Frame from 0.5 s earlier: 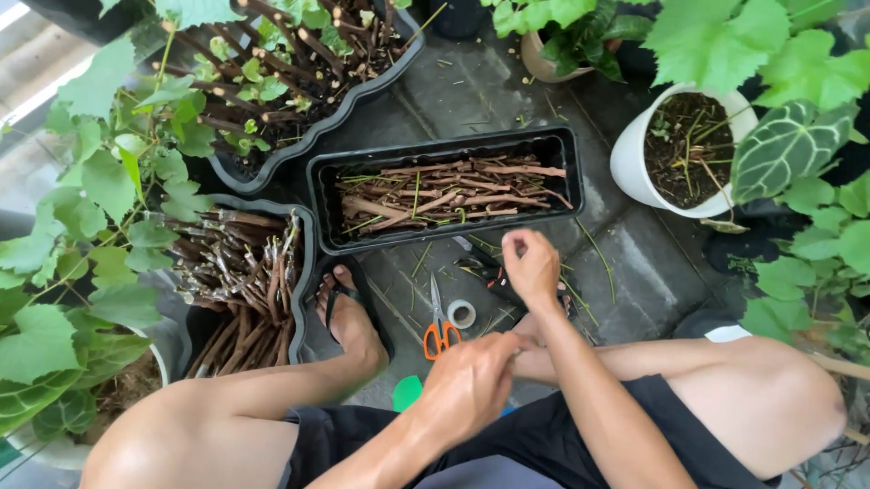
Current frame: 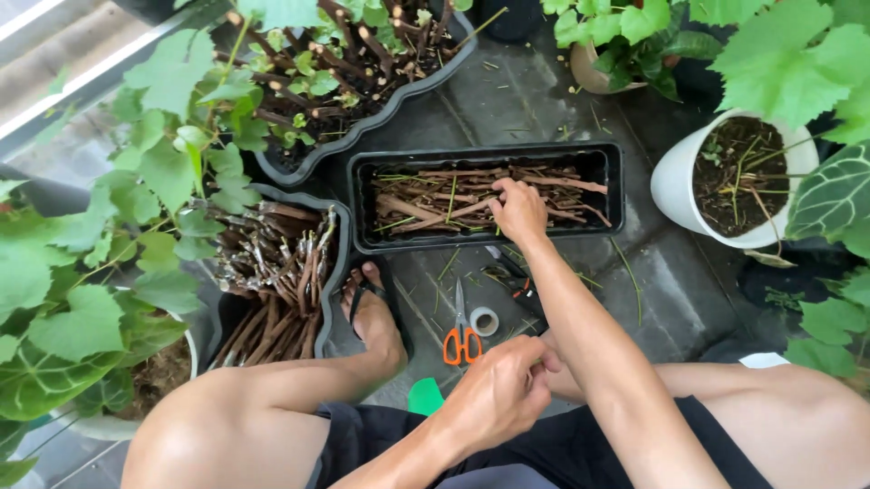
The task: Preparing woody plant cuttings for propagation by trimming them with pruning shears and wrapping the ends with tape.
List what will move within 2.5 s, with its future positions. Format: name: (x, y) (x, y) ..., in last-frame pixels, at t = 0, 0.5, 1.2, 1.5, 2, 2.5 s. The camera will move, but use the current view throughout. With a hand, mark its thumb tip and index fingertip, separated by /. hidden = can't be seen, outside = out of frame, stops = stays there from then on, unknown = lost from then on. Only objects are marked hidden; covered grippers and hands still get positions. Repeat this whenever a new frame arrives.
brown woody cutting: (453, 213) (448, 235) (484, 283) (477, 292) (484, 303) (479, 310)
black and red pruning shears: (523, 292) (523, 292) (529, 299) (534, 298) (566, 323) (572, 324)
left hand: (533, 381)/(553, 371) (495, 321)/(500, 317) (485, 291)/(483, 276) (486, 297)/(487, 283) (479, 304)/(500, 296) (482, 300)/(497, 293)
right hand: (492, 200)/(495, 189) (508, 221)/(511, 213) (528, 322)/(537, 290) (530, 313)/(542, 295) (551, 334)/(553, 355) (554, 333)/(553, 355)

